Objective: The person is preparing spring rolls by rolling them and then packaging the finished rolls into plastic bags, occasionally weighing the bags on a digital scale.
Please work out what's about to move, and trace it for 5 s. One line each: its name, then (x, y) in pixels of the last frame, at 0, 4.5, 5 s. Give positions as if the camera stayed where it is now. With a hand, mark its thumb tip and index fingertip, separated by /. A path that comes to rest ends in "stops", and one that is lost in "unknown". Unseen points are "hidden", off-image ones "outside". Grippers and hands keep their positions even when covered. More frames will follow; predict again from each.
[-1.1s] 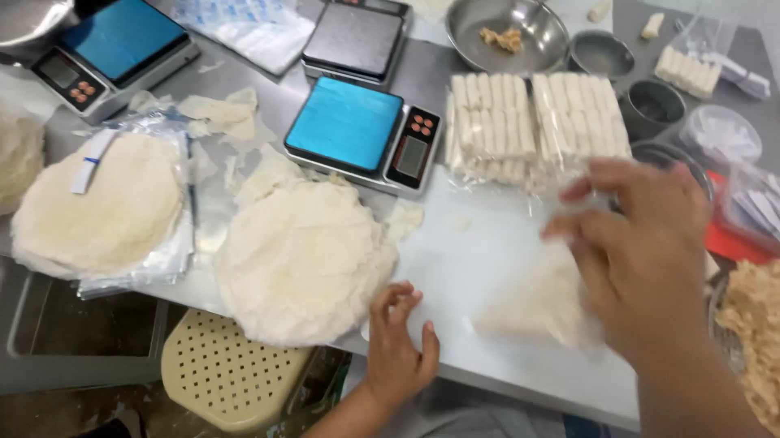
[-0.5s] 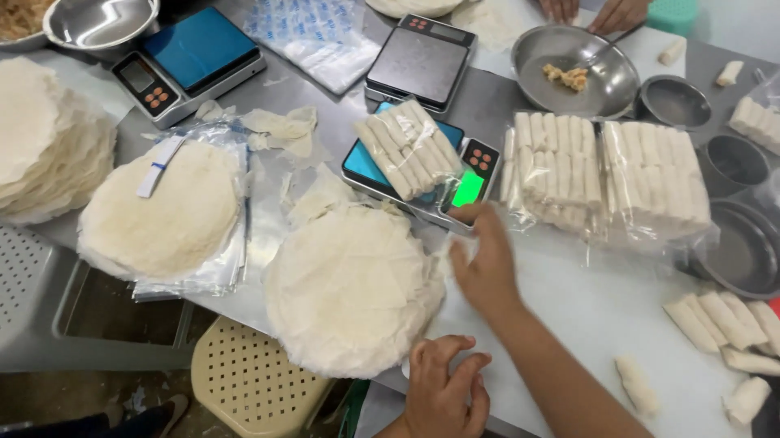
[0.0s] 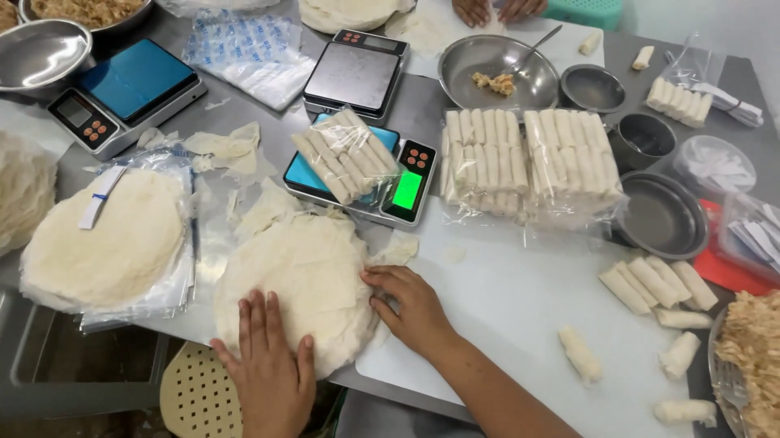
spring roll: hidden (664, 271) (646, 281)
right hand: (371, 300)/(362, 276) (614, 327)/(622, 315) (599, 306)/(625, 292)

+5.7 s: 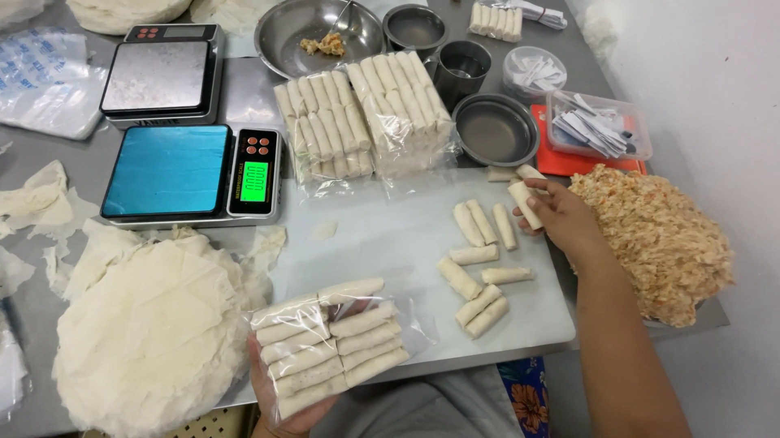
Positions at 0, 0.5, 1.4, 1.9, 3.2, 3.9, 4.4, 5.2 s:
clear bag of spring rolls: (330, 343) (329, 312) (351, 279) (390, 324) (171, 175) (159, 178) (158, 180) (149, 180)
spring roll: hidden (537, 178) (444, 250) (464, 285) hidden hidden hidden hidden
left hand: (247, 331)/(343, 297) (245, 300)/(343, 260) (275, 267)/(369, 233) (311, 297)/(406, 285) (312, 345)/(303, 311) (320, 342)/(315, 311) (325, 340)/(325, 319) (334, 338)/(332, 320)
right hand: (527, 201)/(522, 184) (530, 187)/(546, 168) (451, 259)/(455, 247) (473, 298)/(464, 283) (259, 134)/(261, 141) (271, 138)/(278, 161) (226, 207)/(214, 199) (192, 220)/(188, 203)

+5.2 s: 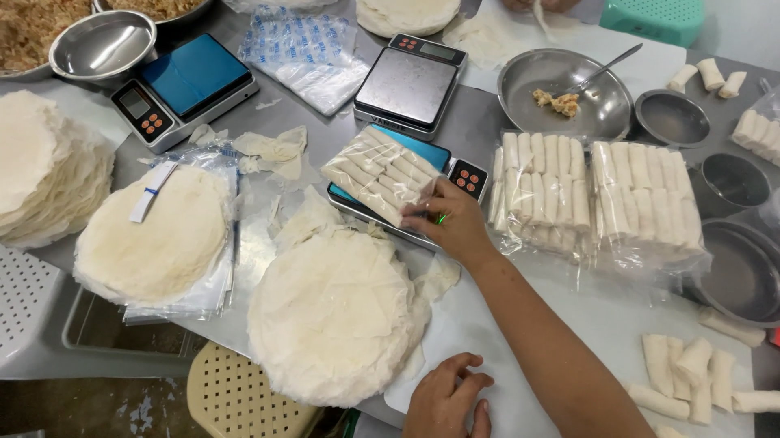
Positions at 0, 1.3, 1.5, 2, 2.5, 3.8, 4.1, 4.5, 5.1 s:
left hand: (481, 402)/(487, 382) (481, 404)/(488, 383) (481, 404)/(488, 385) (479, 401)/(479, 337) (484, 398)/(490, 359) (475, 409)/(485, 383) (472, 403)/(472, 356) (470, 406)/(484, 380) (416, 383)/(429, 368)
right hand: (401, 224)/(403, 207) (395, 199)/(401, 199) (385, 207)/(392, 192) (509, 341)/(508, 326) (723, 367)/(748, 367) (437, 157)/(435, 141) (409, 161)/(412, 141) (394, 171)/(403, 159) (441, 297)/(449, 261)

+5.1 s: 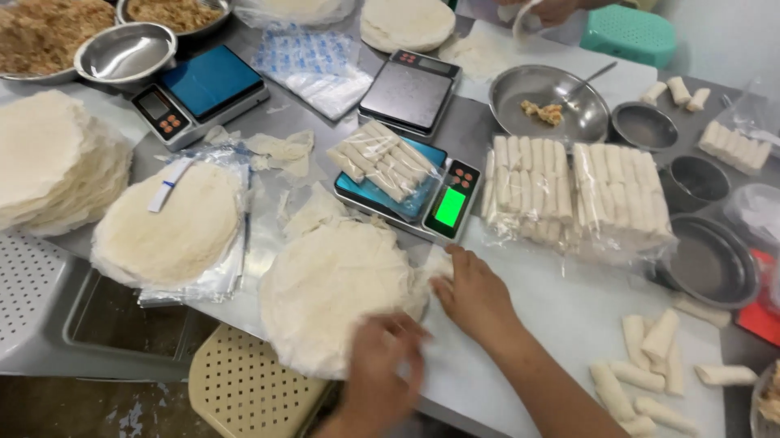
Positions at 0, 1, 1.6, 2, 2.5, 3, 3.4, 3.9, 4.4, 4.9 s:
clear bag of spring rolls: (384, 162) (384, 162) (384, 162) (384, 162) (384, 162) (384, 162) (384, 162) (374, 156) (477, 396) (500, 435)
spring roll: (661, 333) (664, 334) (650, 376) (514, 276) (407, 161) (407, 161) (397, 161) (384, 198) (537, 316) outside
left hand: (419, 350)/(431, 335) (434, 248)/(425, 233) (391, 299)/(394, 277) (454, 365)/(466, 354) (466, 379)/(479, 367) (470, 376)/(482, 358) (465, 371)/(481, 350) (461, 372)/(479, 352) (437, 396)/(463, 378) (431, 362)/(506, 374)
right hand: (440, 281)/(447, 249) (628, 342)/(681, 327) (629, 380)/(644, 370) (528, 277)/(514, 256) (454, 163)/(444, 144) (425, 160)/(418, 149) (392, 173)/(402, 156) (418, 201)/(406, 202) (510, 307)/(524, 316) outside

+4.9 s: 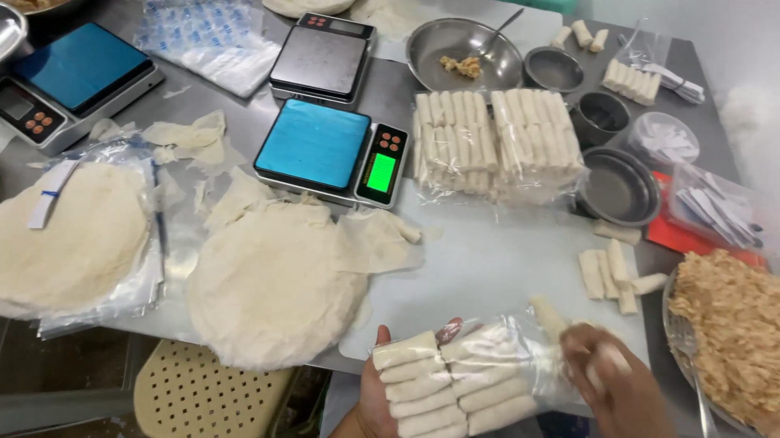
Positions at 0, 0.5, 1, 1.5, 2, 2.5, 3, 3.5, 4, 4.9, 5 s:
clear bag of spring rolls: (453, 383) (474, 427) outside outside (532, 326) (466, 119) stops
spring roll: (607, 363) (566, 402) outside (525, 436) hidden hidden hidden hidden hidden hidden hidden
clear plastic bag: hidden hidden hidden hidden hidden hidden hidden (160, 254) (136, 268) (419, 298) (419, 298)
left hand: (382, 327)/(456, 326) (410, 353)/(492, 377) (432, 372)/(515, 415) (434, 374)/(512, 406) (412, 347)/(463, 357) (401, 356)/(423, 354) (156, 222)/(156, 209) (138, 276)/(137, 273) (99, 272)/(107, 275) (555, 307)/(582, 289) (566, 299)/(580, 282)
right hand: (582, 371)/(576, 364) (582, 421)/(571, 391) outside outside/(548, 417) (624, 322)/(608, 316) (496, 176)/(479, 173) (543, 346)/(563, 326) (558, 308)/(577, 293) (607, 316)/(620, 305) (642, 277)/(647, 268) (662, 290)/(645, 281)

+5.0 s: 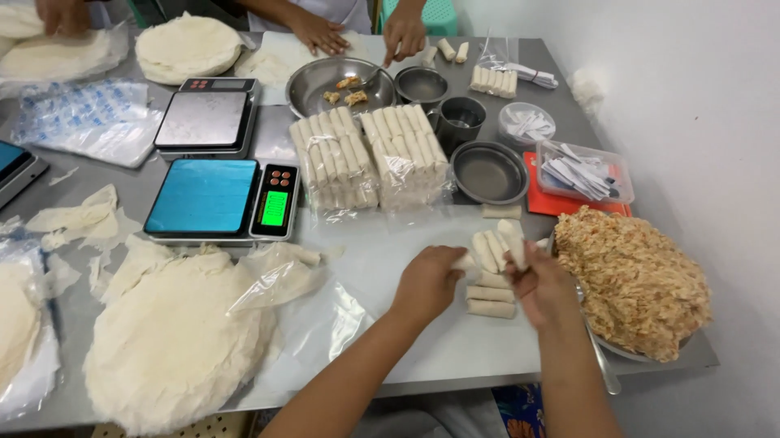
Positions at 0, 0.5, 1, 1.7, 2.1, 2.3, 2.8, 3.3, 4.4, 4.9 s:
clear plastic bag: (305, 316) (305, 316) (305, 316) (305, 316) (305, 316) (305, 316) (306, 304) (334, 319) (369, 284) (369, 276)
bunch of spring rolls: (494, 252) (437, 298) (440, 298) (409, 292) (432, 294) (432, 298) (492, 279) (402, 354) (425, 336) (414, 317)
left hand: (457, 276)/(464, 257) (448, 288)/(446, 280) (443, 289)/(443, 277) (422, 283)/(420, 266) (428, 289)/(424, 271) (423, 287)/(431, 271) (361, 349)/(361, 330) (352, 375)/(375, 327) (419, 379)/(434, 344) (432, 381)/(457, 350)
right hand: (527, 243)/(514, 240) (495, 283)/(497, 268) (463, 290)/(462, 282) (457, 273)/(474, 250) (453, 302)/(466, 272) (443, 320)/(467, 275) (491, 308)/(514, 257) (412, 367)/(413, 320) (434, 365)/(450, 323) (423, 344)/(445, 294)

